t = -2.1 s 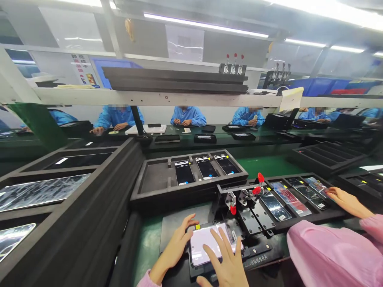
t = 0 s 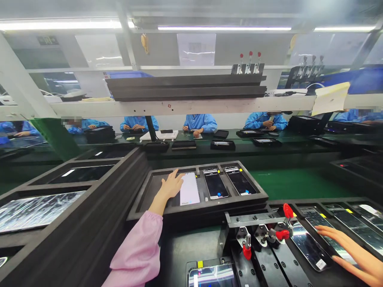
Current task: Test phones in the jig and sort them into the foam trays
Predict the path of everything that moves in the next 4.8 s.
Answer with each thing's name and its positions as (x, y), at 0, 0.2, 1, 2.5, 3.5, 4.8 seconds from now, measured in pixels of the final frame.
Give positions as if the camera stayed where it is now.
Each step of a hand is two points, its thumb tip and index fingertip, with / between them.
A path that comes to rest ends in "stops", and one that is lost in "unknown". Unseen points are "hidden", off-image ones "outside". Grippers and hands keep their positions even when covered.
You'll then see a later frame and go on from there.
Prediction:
smartphone with yellow tab: (212, 278) (212, 278) (212, 278) outside outside outside
black sliding jig plate: (219, 277) (219, 277) (219, 277) outside outside outside
red-handled toggle clamp: (247, 252) (247, 252) (247, 252) (248, 252) (252, 218) (252, 218)
red-handled toggle clamp: (282, 234) (282, 234) (282, 234) (282, 234) (267, 246) (267, 248)
left hand: (180, 180)/(185, 175) (180, 179)/(184, 173) (205, 175)/(208, 171) outside/(186, 276) outside/(229, 276) (225, 178)/(228, 172)

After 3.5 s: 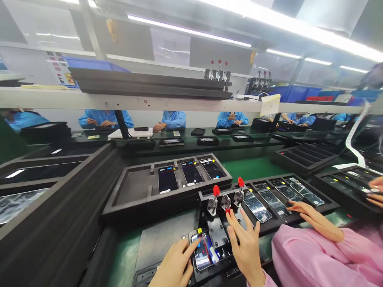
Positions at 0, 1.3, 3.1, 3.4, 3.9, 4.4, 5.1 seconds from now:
left hand: (188, 259)/(202, 239) (199, 167)/(202, 162) (192, 165)/(194, 146) (181, 248)/(184, 224) (191, 260)/(196, 244) (190, 261)/(197, 250) (190, 262)/(197, 253)
right hand: (229, 230)/(227, 215) (275, 221)/(265, 217) (243, 223)/(246, 219) (227, 209)/(233, 209) (226, 213)/(233, 213) stops

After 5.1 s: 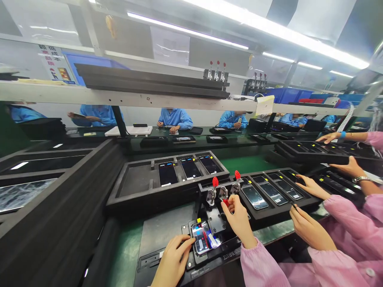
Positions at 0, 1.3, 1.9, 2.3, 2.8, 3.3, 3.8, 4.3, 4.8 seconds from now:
smartphone with yellow tab: (205, 238) (205, 238) (205, 238) (205, 238) (205, 238) (195, 241) (190, 243) stops
black sliding jig plate: (212, 246) (212, 246) (212, 246) (212, 246) (212, 246) (201, 250) (197, 250) stops
red-handled toggle clamp: (215, 182) (215, 182) (215, 182) (215, 182) (215, 182) (215, 182) (215, 182) (216, 183) (213, 207)
red-handled toggle clamp: (226, 203) (227, 202) (227, 202) (226, 202) (226, 201) (231, 182) stops
left hand: (190, 247)/(196, 240) (190, 245)/(196, 226) (190, 246)/(196, 227) (190, 246)/(195, 227) (190, 246)/(196, 228) (171, 250)/(179, 230) (184, 253)/(189, 233) (176, 261)/(180, 240) (175, 275)/(179, 248)
right hand: (223, 203)/(229, 204) (225, 203)/(229, 203) (225, 203)/(229, 204) (225, 203)/(229, 204) (225, 204)/(229, 204) (229, 203)/(229, 204) (215, 200)/(217, 195) (215, 190)/(214, 180) (215, 223)/(210, 216)

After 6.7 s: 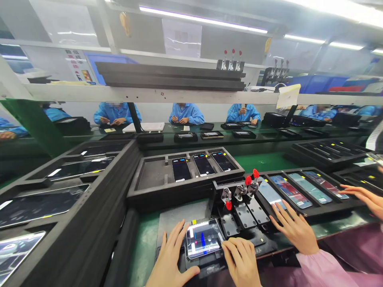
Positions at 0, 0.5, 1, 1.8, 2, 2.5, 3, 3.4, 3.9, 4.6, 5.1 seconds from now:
smartphone with yellow tab: (205, 238) (205, 238) (205, 238) (205, 238) (205, 238) (205, 238) (205, 238) (205, 238) (216, 238) stops
black sliding jig plate: (211, 246) (211, 246) (211, 246) (211, 246) (211, 246) (211, 246) (211, 246) (211, 246) (227, 246) (225, 243) (225, 243)
red-handled toggle clamp: (229, 206) (229, 206) (229, 206) (228, 204) (228, 205) (228, 204) (228, 204) (228, 204) (232, 181) stops
red-handled toggle clamp: (248, 180) (248, 180) (248, 180) (248, 180) (248, 180) (248, 180) (248, 180) (248, 180) (248, 180) (242, 202) (242, 201)
right hand: (227, 248)/(224, 244) (232, 238)/(231, 236) (240, 222)/(241, 218) (275, 215)/(263, 205) (275, 216)/(263, 206) (272, 215)/(264, 207) (277, 213)/(268, 206) (274, 217)/(264, 208) (244, 182)/(244, 173) (253, 214)/(252, 206) (242, 203)/(245, 206)

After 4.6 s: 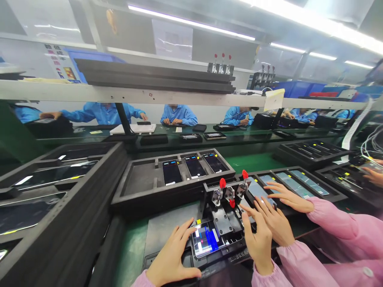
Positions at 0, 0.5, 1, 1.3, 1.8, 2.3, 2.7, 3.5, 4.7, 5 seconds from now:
smartphone with yellow tab: (206, 238) (206, 238) (206, 238) (206, 238) (206, 238) (206, 238) (207, 239) (220, 234) stops
black sliding jig plate: (215, 246) (215, 246) (215, 246) (215, 246) (215, 246) (215, 246) (216, 247) (230, 242) stops
red-handled toggle clamp: (232, 203) (232, 203) (232, 202) (232, 203) (232, 203) (233, 203) (236, 205) (241, 188) stops
red-handled toggle clamp: (245, 175) (245, 175) (245, 175) (245, 175) (245, 175) (245, 175) (245, 175) (255, 193) (243, 200) (243, 200)
left hand: (200, 279)/(197, 230) (200, 280)/(196, 222) (196, 274)/(195, 223) (197, 273)/(196, 222) (199, 280)/(196, 224) (197, 275)/(196, 223) (200, 278)/(197, 223) (216, 269)/(211, 220) (215, 270)/(210, 221) (216, 273)/(210, 219)
right hand: (243, 215)/(242, 207) (233, 205)/(236, 208) (231, 206)/(234, 210) (231, 206)/(236, 206) (233, 206)/(236, 205) (234, 206)/(236, 206) (241, 206)/(242, 204) (265, 196)/(253, 186) (240, 200)/(246, 197) (239, 200)/(245, 197)

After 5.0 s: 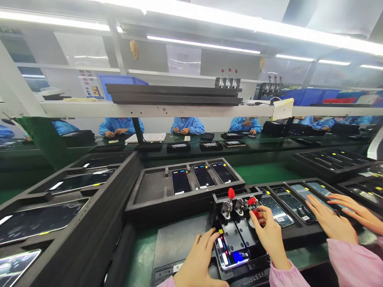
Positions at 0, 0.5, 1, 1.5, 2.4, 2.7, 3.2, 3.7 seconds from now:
smartphone with yellow tab: (232, 251) (232, 251) (232, 251) (232, 251) (171, 271) (173, 271) (161, 276) (152, 195)
black sliding jig plate: (241, 259) (241, 259) (241, 259) (241, 259) (179, 281) (174, 282) stops
red-handled toggle clamp: (256, 214) (256, 214) (256, 213) (256, 213) (269, 205) stops
left hand: outside/(220, 233) outside/(220, 232) outside/(221, 233) outside/(223, 232) (139, 282)/(134, 256) (129, 275)/(131, 252) (123, 284)/(128, 258) outside/(129, 258)
right hand: (251, 213)/(257, 210) (252, 213)/(257, 210) (252, 213)/(257, 211) (253, 212)/(257, 211) (193, 263)/(194, 265) (201, 258)/(187, 233) outside/(161, 239) (141, 192)/(157, 165)

